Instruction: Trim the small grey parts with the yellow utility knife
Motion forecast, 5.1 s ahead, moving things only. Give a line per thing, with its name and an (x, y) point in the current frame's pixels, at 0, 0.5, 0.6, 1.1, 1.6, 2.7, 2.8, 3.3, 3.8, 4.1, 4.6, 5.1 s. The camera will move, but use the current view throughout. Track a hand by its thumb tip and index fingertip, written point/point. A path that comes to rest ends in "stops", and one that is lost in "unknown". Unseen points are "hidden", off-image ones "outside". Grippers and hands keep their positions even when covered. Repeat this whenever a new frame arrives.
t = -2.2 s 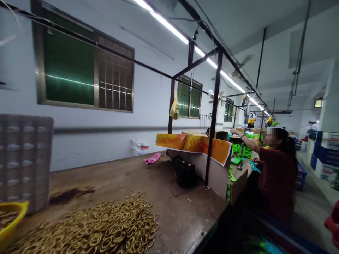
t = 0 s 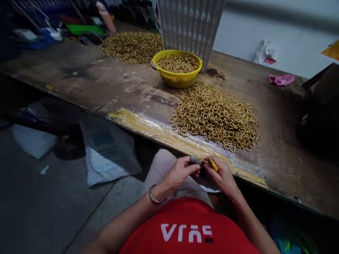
yellow utility knife: (213, 166) (205, 169) (204, 169) (208, 140) (210, 143) (205, 159) (205, 157) (206, 152) (208, 156) (207, 159) (202, 169) (220, 146)
small gold ring: (201, 163) (199, 162) (198, 163) (190, 164) hidden hidden hidden hidden hidden hidden hidden hidden
small gold ring: hidden hidden hidden hidden (200, 144) (196, 153) (195, 151) (192, 156) (191, 159) (192, 163) (192, 162) (191, 168)
left hand: (202, 166)/(200, 167) (196, 167)/(195, 170) (195, 166)/(193, 170) (192, 168)/(187, 170) (192, 146)/(190, 150) (197, 157)/(195, 160) (196, 158)/(194, 162) (192, 162)/(191, 165) (190, 164)/(192, 162) (191, 167)/(192, 169) (191, 168)/(189, 169) (192, 169)/(187, 173)
right hand: (205, 165)/(203, 163) (207, 170)/(203, 169) (205, 168)/(203, 168) (213, 143)/(209, 142) (204, 144)/(206, 147) (209, 161)/(204, 158) (212, 157)/(207, 154) (194, 155)/(194, 158) (194, 158)/(195, 158) (194, 161)/(194, 162) (200, 165)/(198, 166) (227, 150)/(222, 146)

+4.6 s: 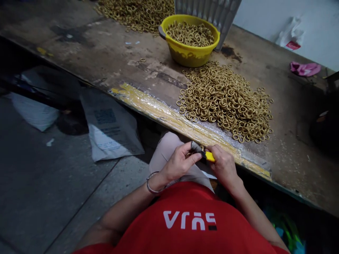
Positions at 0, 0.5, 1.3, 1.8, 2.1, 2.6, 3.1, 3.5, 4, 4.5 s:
yellow utility knife: (209, 156) (229, 135) (246, 141) (242, 137) (222, 152) (214, 151) (207, 156) (227, 142) (243, 139) (215, 154)
small gold ring: hidden hidden hidden hidden (208, 149) (202, 149) (200, 147) (204, 159) hidden hidden
left hand: (202, 154)/(198, 155) (203, 155)/(195, 159) (197, 152)/(195, 155) (204, 151)/(200, 153) (202, 151)/(204, 148) (201, 154)/(201, 153) (200, 152)/(197, 154) (203, 162)/(199, 163) (202, 150)/(203, 155) (202, 158)/(202, 159)
right hand: (207, 153)/(205, 153) (236, 140)/(230, 136) (240, 139)/(239, 142) (231, 134)/(234, 140) (212, 144)/(214, 149) (204, 146)/(207, 152) (210, 158)/(209, 158) (229, 148)/(228, 148) (239, 140)/(241, 146) (205, 149)/(209, 155)

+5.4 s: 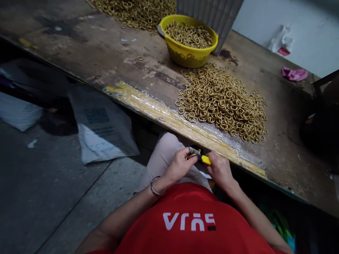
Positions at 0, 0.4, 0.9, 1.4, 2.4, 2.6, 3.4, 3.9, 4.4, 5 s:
yellow utility knife: (206, 159) (220, 145) (225, 129) (222, 145) (215, 137) (215, 127) (210, 142) (207, 155) (206, 155) (224, 139)
small gold ring: (199, 152) (205, 161) hidden hidden hidden hidden hidden hidden hidden hidden
small gold ring: hidden hidden hidden (207, 149) (205, 160) (200, 151) hidden hidden hidden hidden
small gold ring: hidden hidden hidden hidden hidden hidden (199, 143) (197, 146) (199, 148) (202, 161)
left hand: (199, 157)/(197, 158) (203, 166)/(200, 169) (208, 167)/(205, 161) (206, 147)/(203, 150) (202, 161)/(199, 165) (202, 155)/(196, 159) (200, 148)/(198, 145) (196, 151)/(195, 152) (197, 153)/(195, 154) (201, 165)/(199, 165)
right hand: (210, 162)/(207, 161) (226, 151)/(223, 151) (229, 132)/(225, 129) (211, 148)/(213, 153) (221, 144)/(216, 142) (219, 130)/(215, 127) (199, 138)/(204, 145) (208, 156)/(205, 158) (206, 153)/(205, 155) (225, 141)/(223, 140)

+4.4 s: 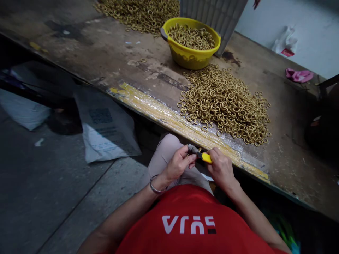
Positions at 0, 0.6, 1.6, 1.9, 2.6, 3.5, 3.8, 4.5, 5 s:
yellow utility knife: (207, 157) (226, 141) (216, 154) (209, 161) (206, 129) (215, 148) (208, 157) (216, 132) (216, 135)
small gold ring: (200, 150) (203, 163) hidden hidden hidden hidden hidden hidden hidden
small gold ring: (219, 133) (219, 133) (202, 154) (203, 153) (198, 153) hidden hidden hidden hidden
small gold ring: (204, 128) (204, 128) (204, 128) (204, 128) hidden (200, 150) (201, 150) (197, 153) hidden
left hand: (198, 155)/(196, 156) (202, 168)/(199, 168) (203, 158)/(199, 160) (203, 157)/(197, 161) (201, 155)/(195, 157) (203, 155)/(200, 155) (203, 155)/(197, 157) (200, 154)/(195, 159) (195, 144)/(195, 144)
right hand: (208, 156)/(206, 157) (227, 144)/(225, 142) (207, 154)/(206, 158) (213, 163)/(206, 160) (206, 130)/(207, 131) (203, 148)/(202, 153) (211, 159)/(205, 155) (218, 134)/(214, 132) (204, 136)/(205, 139)

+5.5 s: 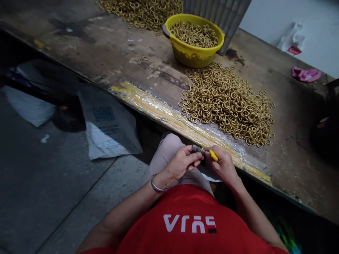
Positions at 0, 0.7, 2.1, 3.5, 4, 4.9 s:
yellow utility knife: (213, 155) (225, 139) (211, 160) (221, 152) (211, 160) (223, 132)
small gold ring: (203, 150) (205, 159) hidden hidden hidden hidden
small gold ring: hidden hidden (212, 135) (206, 160) (207, 154) hidden
left hand: (206, 154)/(202, 157) (205, 163)/(201, 166) (207, 158)/(201, 161) (207, 162)/(202, 164) (207, 158)/(202, 161) (210, 168)/(207, 162)
right hand: (206, 154)/(204, 156) (230, 144)/(226, 142) (214, 161)/(207, 157) (209, 155)/(210, 161) (215, 162)/(209, 158) (220, 133)/(221, 136)

